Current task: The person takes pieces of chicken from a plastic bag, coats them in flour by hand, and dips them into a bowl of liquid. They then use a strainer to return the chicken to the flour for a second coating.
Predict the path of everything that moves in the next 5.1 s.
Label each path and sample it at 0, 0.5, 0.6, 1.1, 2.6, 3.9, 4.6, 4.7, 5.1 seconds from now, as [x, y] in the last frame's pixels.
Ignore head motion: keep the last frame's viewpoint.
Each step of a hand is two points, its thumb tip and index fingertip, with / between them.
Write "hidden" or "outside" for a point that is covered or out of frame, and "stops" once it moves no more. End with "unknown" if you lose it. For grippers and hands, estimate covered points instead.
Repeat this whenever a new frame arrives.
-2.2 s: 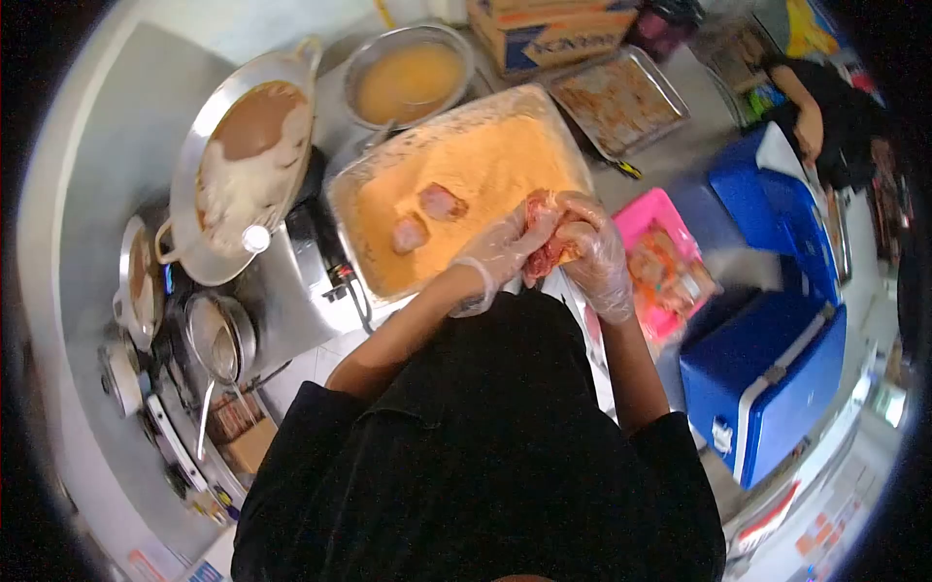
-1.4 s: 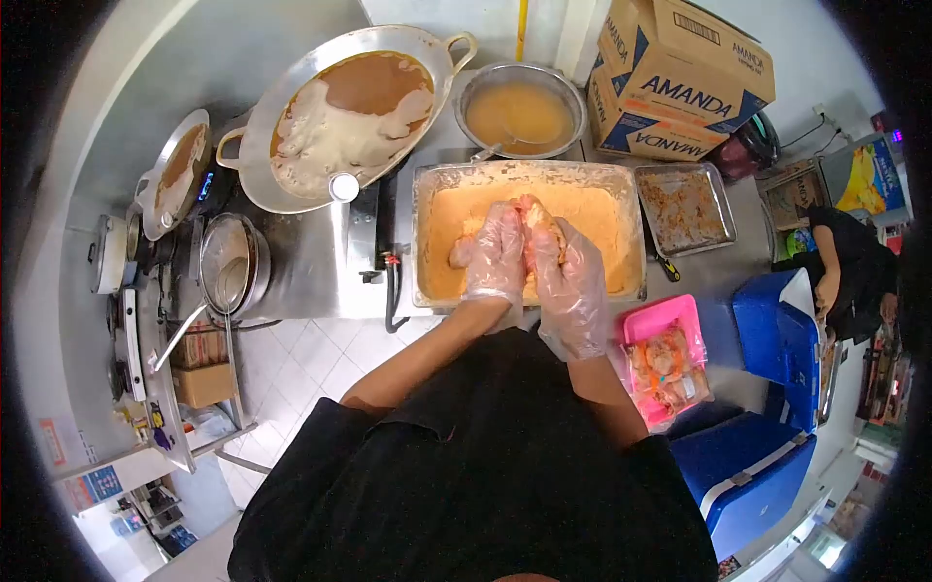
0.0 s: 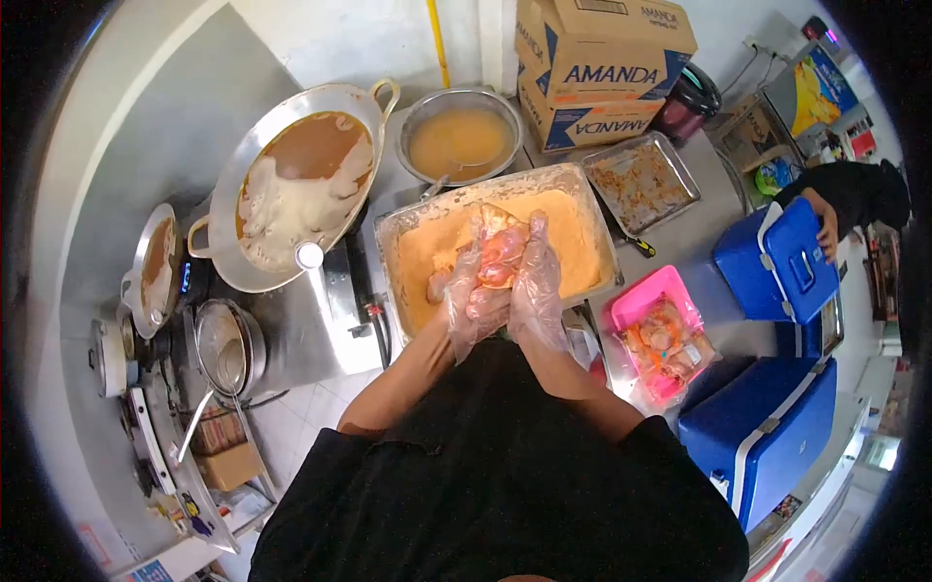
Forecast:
raw chicken piece: [499, 252] [451, 271] [451, 283] [459, 269] stops
raw chicken piece: hidden hidden hidden [663, 372] [464, 262] [472, 285] [460, 299] stops
left hand: [480, 234]/[500, 258] [462, 258]/[458, 244] [458, 263]/[454, 259] [515, 252]/[516, 260] [422, 228]/[435, 243] [452, 231]/[466, 234] [481, 253]/[471, 272] [487, 252]/[482, 272] [478, 262]/[472, 282]
right hand: [546, 216]/[503, 237] [625, 283]/[612, 285] [660, 328]/[657, 327] [663, 360]/[667, 363] [483, 270]/[473, 243] [502, 227]/[482, 244] [680, 374]/[678, 371] [692, 371]/[691, 370] [698, 366]/[697, 368]

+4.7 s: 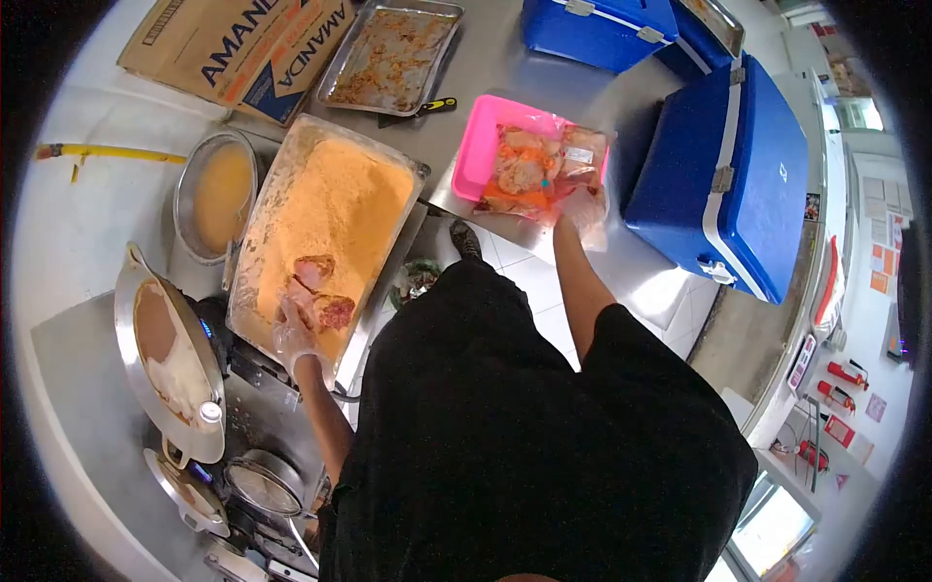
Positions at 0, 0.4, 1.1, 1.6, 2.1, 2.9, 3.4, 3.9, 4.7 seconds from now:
raw chicken piece: hidden [583, 177] [373, 207] [252, 343] [246, 365] [247, 396] [270, 371] [281, 319] [303, 296]
left hand: [284, 293]/[299, 308] [289, 304]/[303, 320] [340, 281]/[332, 269] [269, 349]/[247, 340] [218, 373]/[220, 362] [197, 378]/[223, 382] [206, 367]/[219, 352] [254, 318]/[242, 305] [273, 287]/[292, 302]
right hand: [589, 183]/[588, 181] [590, 174]/[593, 176] [377, 226]/[375, 205] [251, 354]/[235, 331] [258, 375]/[256, 370] [206, 386]/[228, 392] [212, 327]/[227, 353] [304, 264]/[322, 273] [573, 169]/[578, 169]

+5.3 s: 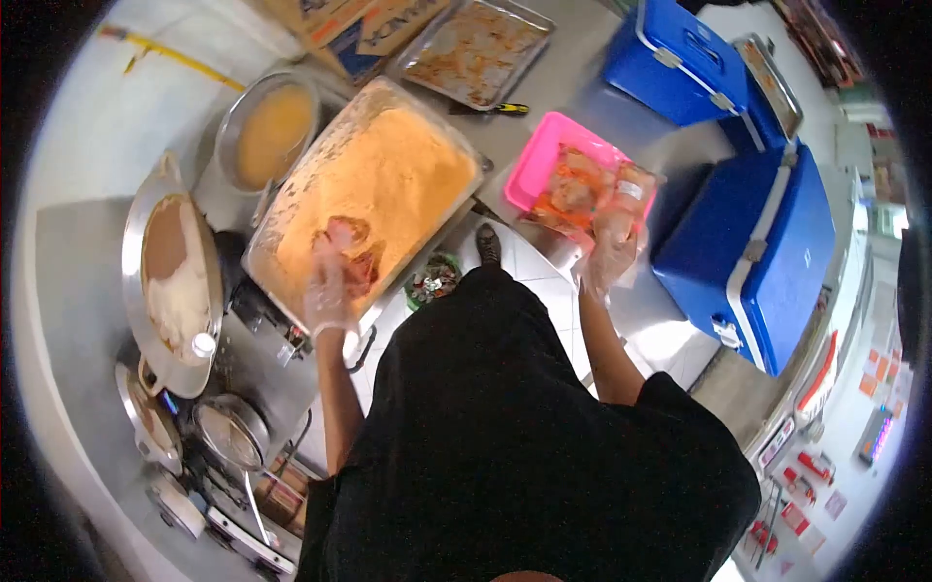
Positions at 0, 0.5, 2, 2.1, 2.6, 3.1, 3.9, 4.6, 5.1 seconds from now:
raw chicken piece: [616, 226] [343, 227] [308, 240] [305, 237] [314, 222] [317, 220] [301, 231] [336, 224] [317, 252]
left hand: [339, 256]/[341, 256] [304, 268]/[314, 246] [249, 293]/[257, 266] [252, 284]/[256, 261] [294, 261]/[257, 249] [292, 261]/[275, 249] [275, 259]/[245, 251] [280, 246]/[291, 232] [320, 245]/[311, 242]
right hand: [600, 213]/[613, 211] [315, 288]/[287, 281] [256, 295]/[274, 290] [252, 298]/[269, 290] [271, 292]/[264, 276] [278, 280]/[273, 268] [259, 283]/[260, 271] [294, 226]/[283, 246] [462, 210]/[455, 201]

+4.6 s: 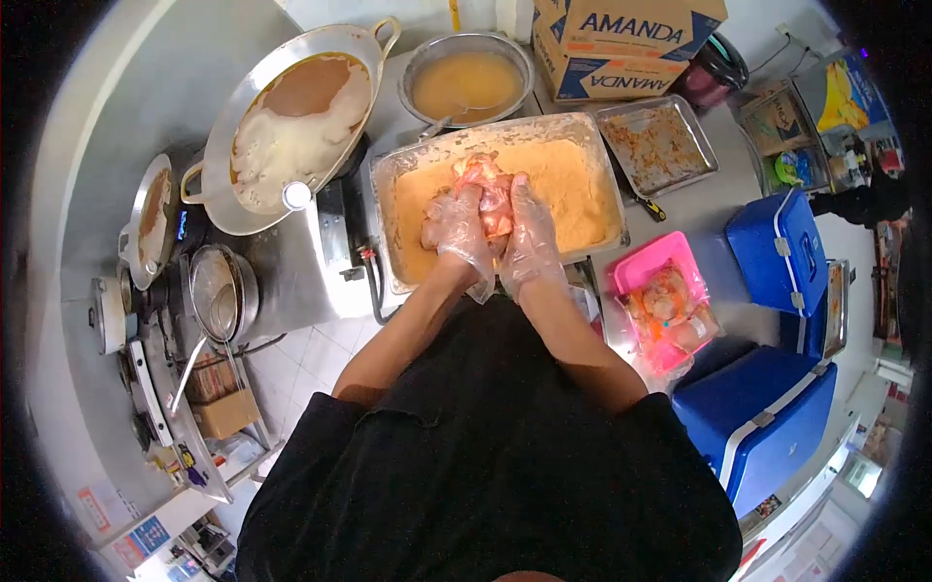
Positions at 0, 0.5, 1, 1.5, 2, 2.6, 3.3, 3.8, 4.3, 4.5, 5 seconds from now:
raw chicken piece: [488, 196] [437, 206] [451, 216] [448, 217] [448, 217] [448, 217] hidden hidden hidden hidden hidden
raw chicken piece: hidden hidden hidden [699, 317] [698, 323] [669, 257] [420, 175] [452, 162] [457, 170] [460, 176] [463, 184]
left hand: [472, 175]/[480, 173] [476, 202]/[467, 193] [496, 211]/[485, 199] [491, 214]/[480, 203] [496, 217]/[486, 205] [528, 227]/[521, 214] [427, 183]/[406, 168] [459, 177]/[430, 148] [462, 176]/[441, 161] [457, 185]/[442, 166] [445, 182]/[441, 161]
right hand: [523, 173]/[493, 178] [607, 260]/[600, 250] [675, 337]/[680, 336] [685, 332]/[685, 332] [690, 325]/[694, 322] [674, 256]/[682, 248] [411, 176]/[419, 148] [454, 163]/[454, 140] [457, 162]/[450, 175] [471, 170]/[461, 186] [484, 157]/[463, 167]

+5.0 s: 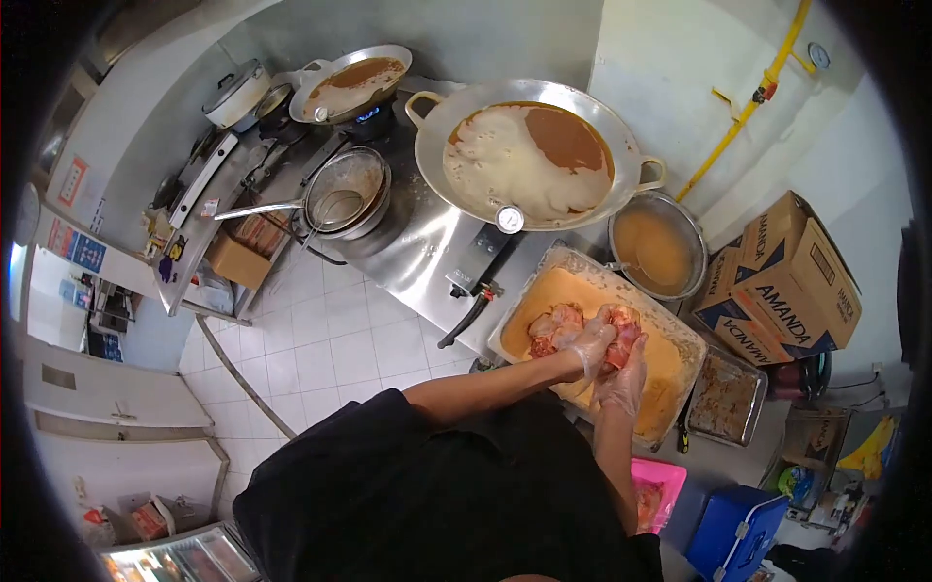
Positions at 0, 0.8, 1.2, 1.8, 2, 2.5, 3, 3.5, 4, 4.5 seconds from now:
raw chicken piece: [619, 335] [591, 341] [605, 348] hidden hidden hidden hidden hidden hidden hidden
raw chicken piece: hidden hidden hidden [644, 541] [644, 541] [675, 510] [661, 352] [642, 343] [651, 335] [652, 316]
left hand: [614, 324]/[619, 306] [587, 338]/[591, 331] [614, 343]/[614, 334] [612, 350]/[611, 342] [607, 350]/[611, 344] [616, 365]/[622, 352] [642, 350]/[644, 338] [625, 337]/[623, 323] [624, 334]/[625, 312] [639, 323]/[642, 300]
right hand: [647, 331]/[625, 322] [641, 540]/[643, 538] [608, 547]/[608, 543] [633, 530]/[632, 533] [629, 537]/[626, 539] [664, 498]/[673, 500] [665, 359]/[674, 353] [646, 351]/[653, 356] [661, 341]/[656, 331] [655, 332]/[665, 317]

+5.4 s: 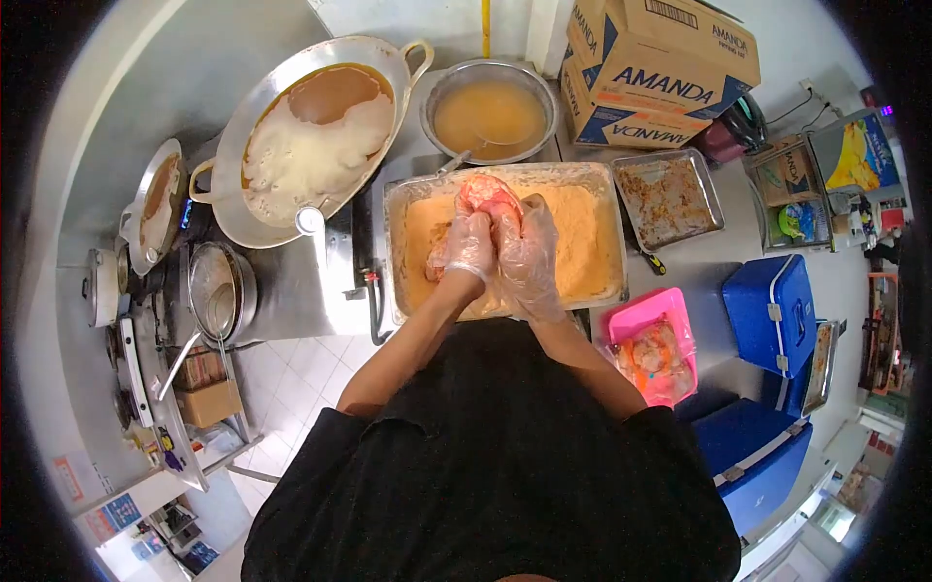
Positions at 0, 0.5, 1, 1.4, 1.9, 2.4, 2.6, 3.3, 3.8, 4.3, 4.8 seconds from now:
raw chicken piece: [489, 201] [502, 219] [473, 220] [479, 251] [475, 242] [475, 242] [475, 242] [475, 242] hidden hidden hidden
raw chicken piece: hidden hidden hidden [688, 380] [683, 375] [673, 386] [681, 401] [701, 413] [603, 274] [518, 236] [500, 245]
clear plastic bag with white label: [668, 386] [668, 386] [668, 386] [672, 391] [672, 391] [663, 409] [671, 426] [675, 418] [655, 392] stops
left hand: [485, 213]/[485, 191] [493, 207]/[508, 203] [478, 221]/[477, 218] [483, 251]/[475, 235] [503, 238]/[495, 227] [497, 252]/[492, 241] [489, 252]/[486, 241] [495, 254]/[493, 241] [553, 262]/[549, 247] [505, 239]/[507, 235] [477, 251]/[475, 236]
right hand: [500, 207]/[510, 208] [525, 201]/[513, 195] [576, 257]/[572, 250] [669, 396]/[669, 393] [674, 387]/[672, 390] [671, 385]/[670, 386] [677, 397]/[676, 386] [703, 404]/[703, 402] [615, 274]/[608, 252] [526, 238]/[523, 214] [518, 240]/[505, 219]

